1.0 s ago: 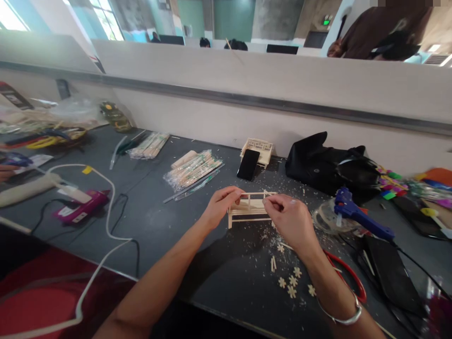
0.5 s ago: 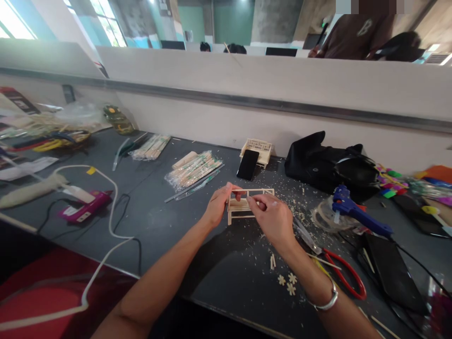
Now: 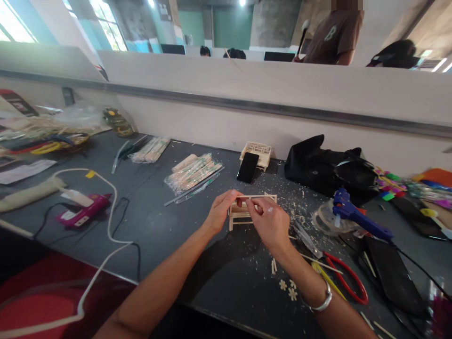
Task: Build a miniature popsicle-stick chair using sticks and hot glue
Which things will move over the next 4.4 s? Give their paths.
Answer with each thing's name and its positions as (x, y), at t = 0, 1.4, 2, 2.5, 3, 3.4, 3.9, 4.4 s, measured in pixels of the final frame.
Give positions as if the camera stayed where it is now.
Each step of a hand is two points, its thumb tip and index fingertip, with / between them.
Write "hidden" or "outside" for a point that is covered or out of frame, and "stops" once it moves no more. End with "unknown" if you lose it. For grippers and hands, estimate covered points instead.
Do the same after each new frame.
miniature wooden stick chair frame: (249, 211) (249, 211) (248, 211) (247, 213) (251, 220) (256, 226) (256, 236) (249, 239)
short wooden stick: hidden hidden hidden hidden hidden (227, 203) (226, 202) (270, 234)
left hand: (239, 191)/(244, 202) (239, 191)/(244, 203) (238, 187)/(240, 201) (239, 187)/(243, 201) (241, 195)/(236, 214) (257, 227)/(239, 239) (256, 236)/(244, 247) (245, 223)/(247, 229)
right hand: (249, 199)/(247, 205) (251, 200)/(248, 208) (260, 198)/(257, 206) (252, 201)/(251, 210) (273, 186)/(271, 191) (251, 195)/(250, 198) (235, 208)/(233, 206) (277, 226)/(277, 232)

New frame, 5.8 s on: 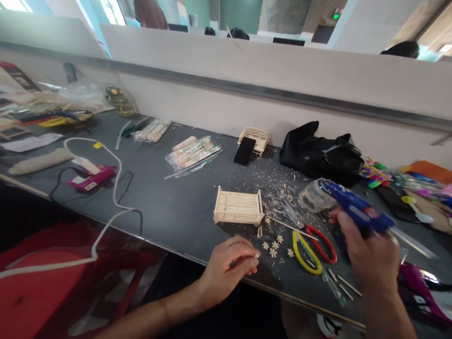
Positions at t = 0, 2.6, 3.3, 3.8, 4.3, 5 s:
blue hot glue gun: hidden hidden (311, 288) (311, 289) (374, 219) (324, 258)
short wooden stick: (256, 256) (249, 228) (248, 228) (248, 228) (239, 223) (226, 212)
left hand: (259, 259)/(261, 260) (261, 227)/(262, 232) (258, 228)/(259, 232) (259, 228)/(260, 233) (252, 222)/(247, 230) (245, 210)/(244, 221)

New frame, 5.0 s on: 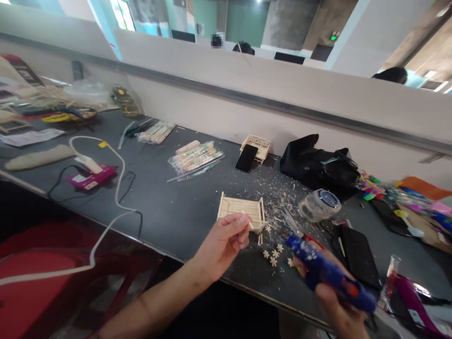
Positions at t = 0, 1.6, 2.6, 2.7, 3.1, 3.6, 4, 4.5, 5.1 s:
miniature wooden stick chair frame: (242, 211) (242, 211) (242, 211) (242, 211) (241, 213) (241, 202) (241, 196) stops
blue hot glue gun: (327, 269) (334, 200) (337, 204) stops
short wooden stick: (254, 222) (230, 233) (248, 256) (251, 253) (254, 232) (261, 197) (256, 193) stops
left hand: (252, 218)/(249, 229) (232, 235)/(233, 237) (241, 252)/(249, 260) (245, 254)/(248, 253) (232, 220)/(233, 221) (239, 181)/(234, 191) (238, 176)/(239, 179) stops
right hand: (322, 279)/(305, 255) (323, 204)/(337, 196) (253, 256)/(247, 264) (257, 252)/(252, 259) (260, 230)/(253, 236) (264, 195)/(261, 200) (261, 193)/(257, 198) stops

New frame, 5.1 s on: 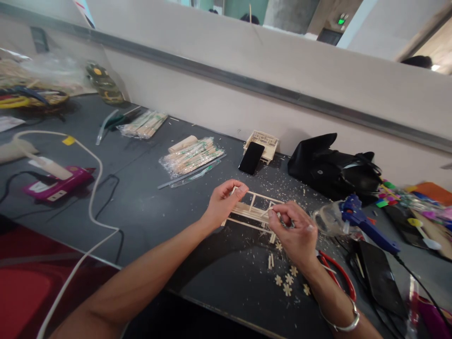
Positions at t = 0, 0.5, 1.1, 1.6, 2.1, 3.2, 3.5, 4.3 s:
left hand: (246, 187)/(246, 192) (247, 188)/(246, 194) (248, 189)/(245, 198) (247, 190)/(243, 201) (247, 191)/(243, 204) (247, 191)/(243, 204) (247, 192)/(241, 205) (241, 199)/(240, 209)

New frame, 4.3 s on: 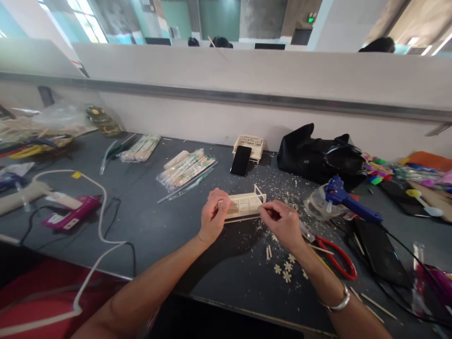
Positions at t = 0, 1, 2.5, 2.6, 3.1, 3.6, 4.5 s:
small wooden flower piece: (275, 237) hidden (266, 215) (265, 215) (263, 214) (262, 214) hidden
left hand: (228, 198)/(230, 208) (236, 224)/(239, 212) (248, 218)/(261, 192) (247, 217)/(262, 190) (251, 213)/(264, 187) stops
right hand: (264, 207)/(261, 214) (268, 221)/(264, 225) (267, 215)/(263, 216) (267, 214)/(262, 216) (265, 214)/(260, 215) (267, 214)/(261, 215) (271, 235)/(272, 240)

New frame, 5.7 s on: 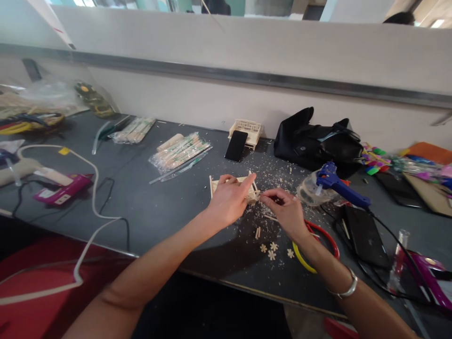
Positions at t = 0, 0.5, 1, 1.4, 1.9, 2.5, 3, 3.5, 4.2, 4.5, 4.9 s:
small wooden flower piece: (259, 196) (254, 199) (261, 198) (260, 203) (262, 204) (257, 195) (262, 202) (267, 208) hidden hidden hidden
right hand: (261, 195)/(261, 198) (256, 196)/(256, 200) (264, 196)/(263, 201) (262, 203)/(260, 199) (265, 204)/(262, 203) (258, 199)/(257, 199) (264, 200)/(265, 202) (264, 201)/(269, 203) (252, 219)/(245, 221) (243, 218)/(241, 218) (249, 215)/(246, 214)

